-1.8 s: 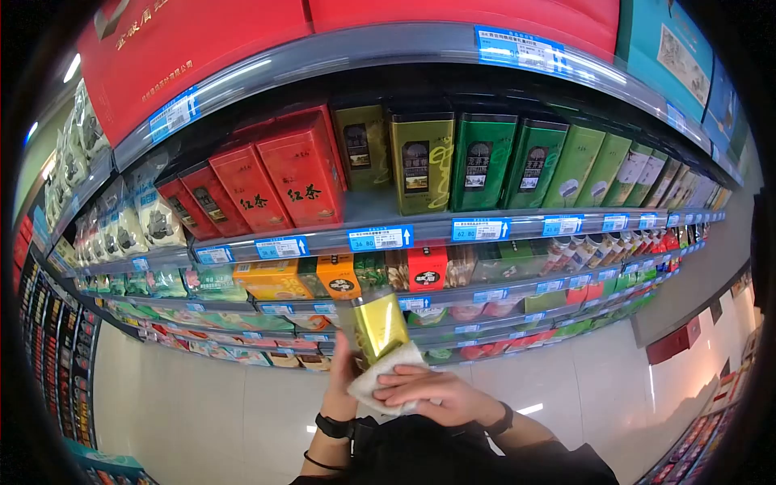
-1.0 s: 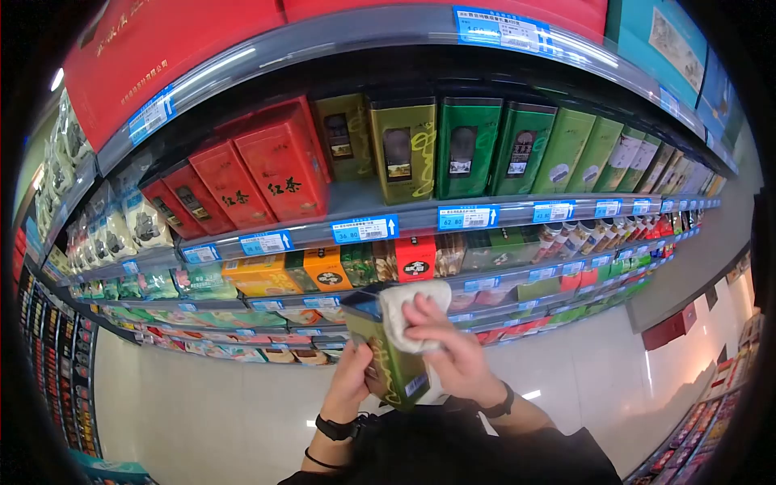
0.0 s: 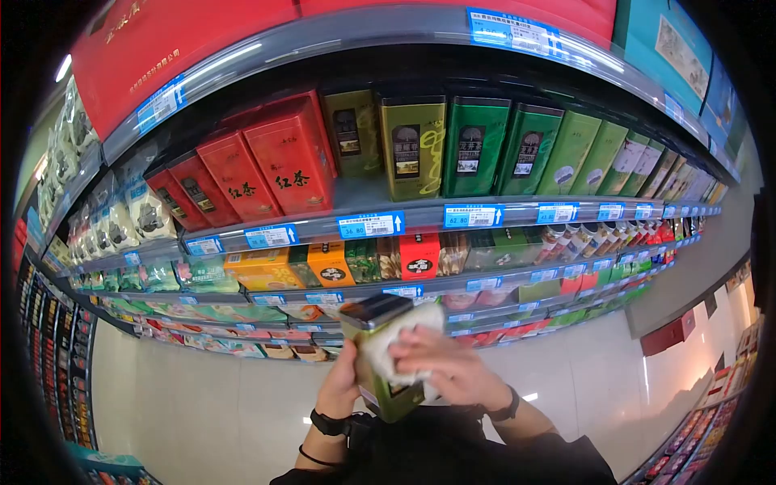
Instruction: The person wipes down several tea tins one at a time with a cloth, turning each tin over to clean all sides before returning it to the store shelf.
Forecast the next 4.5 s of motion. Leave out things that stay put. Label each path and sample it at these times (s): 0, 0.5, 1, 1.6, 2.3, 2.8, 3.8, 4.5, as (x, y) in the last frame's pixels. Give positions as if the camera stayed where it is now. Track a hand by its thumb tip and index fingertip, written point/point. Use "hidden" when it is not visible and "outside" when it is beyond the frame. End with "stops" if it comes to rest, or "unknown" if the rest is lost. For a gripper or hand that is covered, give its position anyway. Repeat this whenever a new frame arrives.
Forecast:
white cleaning cloth: (403, 342) (405, 341) (417, 339) (418, 330) (428, 307) (420, 308) (406, 333) (359, 269)
olive-gold tea tin: (383, 356) (387, 355) (339, 320) (367, 330) (416, 346) (389, 340) (380, 270) (359, 205)
left hand: (348, 335)/(374, 325) (344, 324)/(376, 315) (280, 327)/(331, 294) (338, 337)/(361, 317) (394, 365)/(396, 315) (356, 336)/(382, 322) (381, 338)/(326, 254) (349, 241)/(299, 192)
right hand: (423, 371)/(398, 363) (419, 373)/(395, 359) (430, 367)/(412, 353) (433, 344)/(417, 330) (441, 333)/(426, 314) (441, 330)/(428, 311) (438, 333)/(420, 318) (392, 262)/(381, 245)

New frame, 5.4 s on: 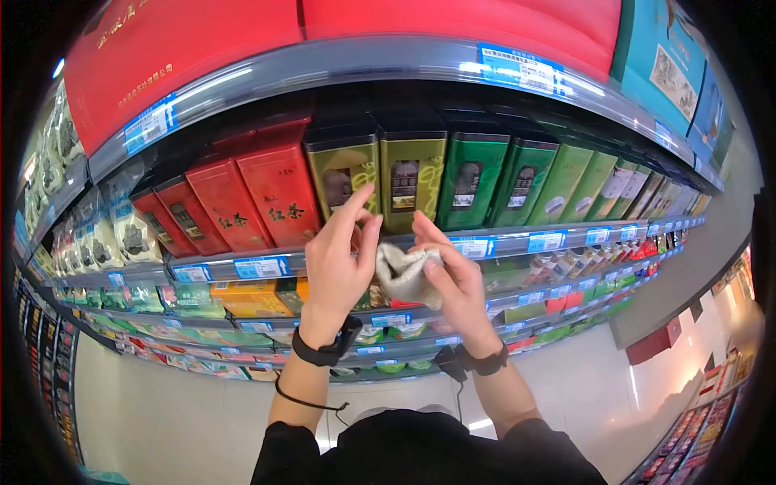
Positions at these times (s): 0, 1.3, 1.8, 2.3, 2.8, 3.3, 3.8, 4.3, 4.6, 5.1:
white cleaning cloth: (406, 274) (472, 348) (496, 333) (466, 322) (420, 353) (406, 405) (428, 327) (430, 329) (411, 366) (416, 349)
olive-gold tea tin: (412, 177) (435, 241) (438, 363) (445, 379) (417, 359) (410, 351) (408, 356) (404, 366) (410, 367) (416, 367)
left hand: (376, 221)/(369, 191) (430, 320)/(390, 250) (391, 350)/(434, 326) (405, 343)/(434, 329) (372, 324)/(422, 320) (371, 330)/(421, 322) (364, 328)/(404, 325) (379, 344)/(412, 340) (383, 348)/(417, 345) (369, 355)/(401, 346)
right hand: (423, 266)/(408, 250) (500, 325)/(478, 316) (523, 363)/(513, 352) (483, 365)/(467, 360) (444, 390)/(424, 388) (432, 425)/(412, 431) (445, 359)/(427, 349) (445, 376)/(424, 366) (439, 400)/(415, 399) (440, 396)/(419, 394)

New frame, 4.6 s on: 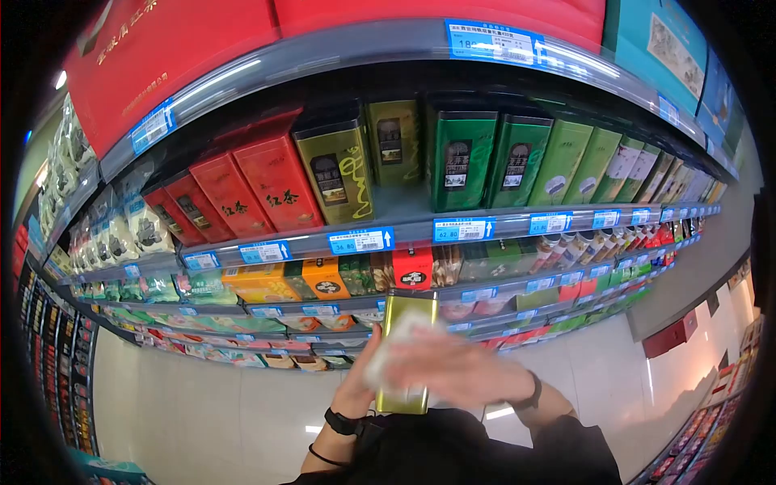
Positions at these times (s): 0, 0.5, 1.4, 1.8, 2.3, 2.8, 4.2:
white cleaning cloth: (398, 347) (402, 329) (416, 308) (408, 317) (411, 315) (400, 327) (419, 346)
olive-gold tea tin: (406, 349) (412, 350) (406, 363) (397, 364) (410, 369) (394, 362) (369, 326)
left hand: (378, 329)/(413, 327) (364, 336)/(396, 328) (361, 333)/(407, 329) (363, 339)/(407, 331) (371, 334)/(402, 327) (353, 335)/(392, 327) (328, 338)/(363, 318)
right hand: (426, 382)/(400, 380) (426, 379)/(403, 375) (432, 359)/(409, 350) (429, 361)/(406, 354) (432, 350)/(409, 343) (418, 367)/(396, 355) (436, 371)/(419, 362)

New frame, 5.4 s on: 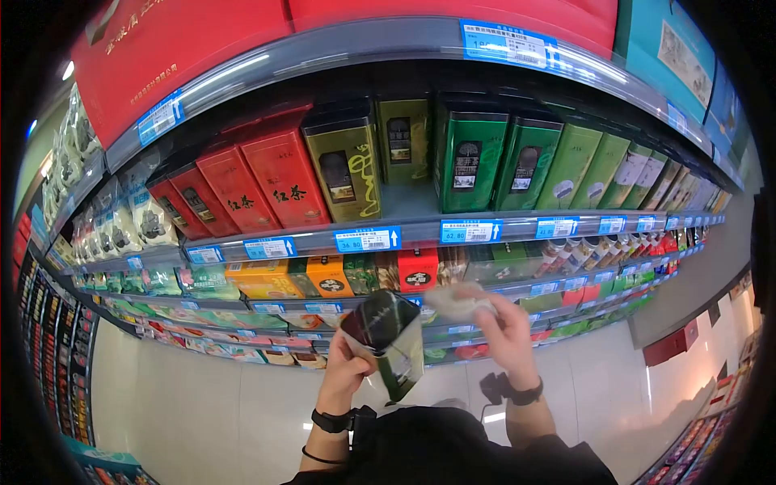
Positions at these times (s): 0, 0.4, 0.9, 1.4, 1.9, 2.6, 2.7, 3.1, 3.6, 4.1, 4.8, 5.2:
white cleaning cloth: (453, 303) (430, 373) (417, 343) (427, 303) (436, 262) (430, 254) (439, 250) (480, 240) (496, 237) (502, 263) (530, 340) (454, 376)
olive-gold tea tin: (388, 343) (413, 327) (410, 296) (415, 248) (430, 206) (404, 159) stops
dark green tea tin: (472, 160) (472, 160) (472, 160) (472, 160) (472, 160) (472, 160) (472, 160) (472, 160) (472, 159) (479, 176) (442, 318) (443, 332)
left hand: (367, 362)/(363, 314) (397, 360)/(383, 299) (372, 318)/(357, 285) (413, 291)/(369, 236) (396, 238)/(381, 203) (408, 227)/(401, 191) (414, 223)/(409, 189) (481, 164)/(464, 113) (486, 184)/(466, 130) (488, 255)/(458, 189) (429, 325)/(469, 288) (411, 316)/(454, 314)
right hand: (476, 312)/(465, 302) (449, 371)/(438, 360) (446, 337)/(444, 325) (453, 294)/(446, 279) (457, 261)/(450, 244) (438, 252)/(426, 237) (451, 249)/(440, 234) (494, 234)/(485, 219) (510, 232)/(503, 218) (517, 260)/(507, 247) (552, 321)/(529, 319) (473, 398)/(456, 395)

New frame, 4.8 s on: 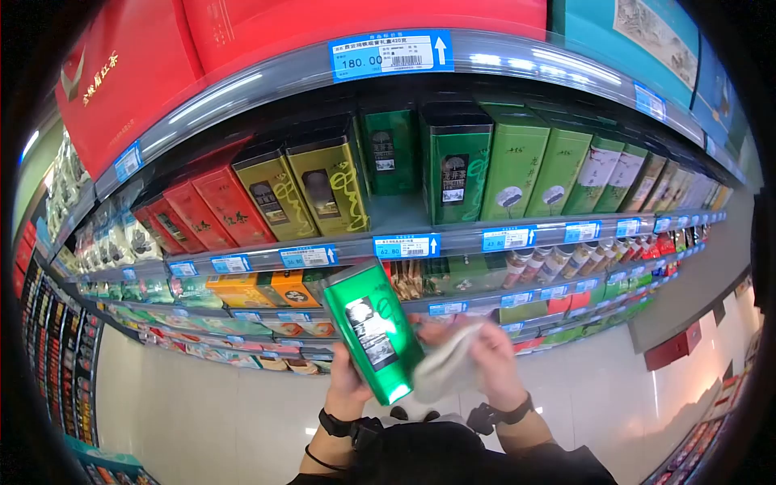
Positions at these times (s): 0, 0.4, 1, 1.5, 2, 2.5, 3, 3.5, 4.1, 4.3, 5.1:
white cleaning cloth: (446, 364) (367, 391) (367, 367) (412, 351) (438, 351) (431, 394) (457, 359) (445, 367) (425, 423) (437, 387) (415, 435)
dark green tea tin: (373, 332) (386, 345) (387, 360) (406, 370) (416, 365) (422, 377) (432, 395) (421, 400) (415, 376) (419, 387) (421, 378)
left hand: (334, 341)/(392, 305) (342, 330)/(388, 329) (342, 332)/(392, 337) (369, 341)/(416, 346) (387, 353)/(425, 345) (391, 361)/(428, 356) (408, 369)/(431, 363) (385, 377)/(423, 373) (390, 377)/(431, 371) (388, 375)/(415, 364) (388, 374)/(436, 373)
right hand: (472, 345)/(448, 341) (386, 415)/(366, 410) (384, 413)/(358, 407) (428, 391)/(408, 383) (450, 391)/(432, 387) (444, 428)/(426, 427) (458, 399)/(441, 390) (453, 402)/(439, 392) (432, 449)/(413, 445) (442, 427)/(424, 424) (429, 457)/(410, 456)

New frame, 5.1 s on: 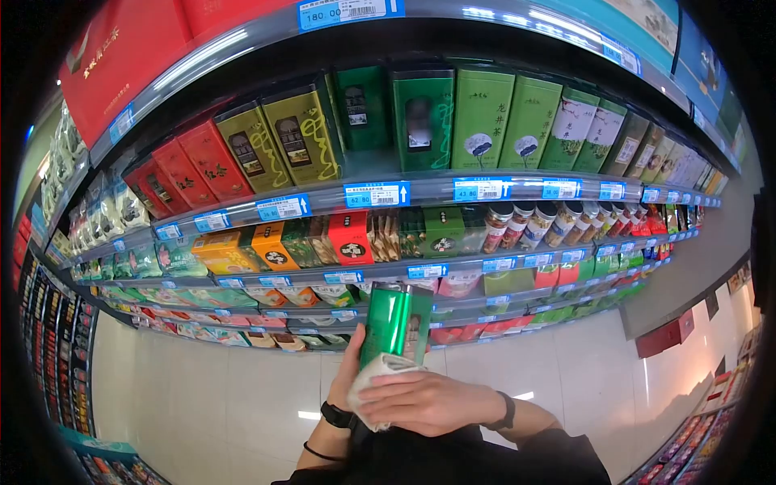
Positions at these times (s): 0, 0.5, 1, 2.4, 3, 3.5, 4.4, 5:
white cleaning cloth: (380, 388) (378, 392) (375, 384) (419, 334) (421, 303) (474, 278) (428, 323) (395, 319)
dark green tea tin: (395, 336) (411, 336) (399, 329) (390, 324) (400, 337) (367, 316) (336, 306) (348, 268)
left hand: (357, 326)/(409, 328) (374, 331)/(399, 318) (359, 316)/(403, 318) (406, 365)/(382, 312) (413, 362)/(388, 313) (348, 328)/(372, 309) (341, 327)/(343, 306) (366, 281)/(324, 224)
right hand: (395, 414)/(373, 411) (396, 418)/(376, 412) (394, 412)/(372, 411) (441, 351)/(424, 340) (437, 329)/(421, 313) (498, 289)/(490, 274) (446, 327)/(436, 315) (417, 320)/(409, 309)

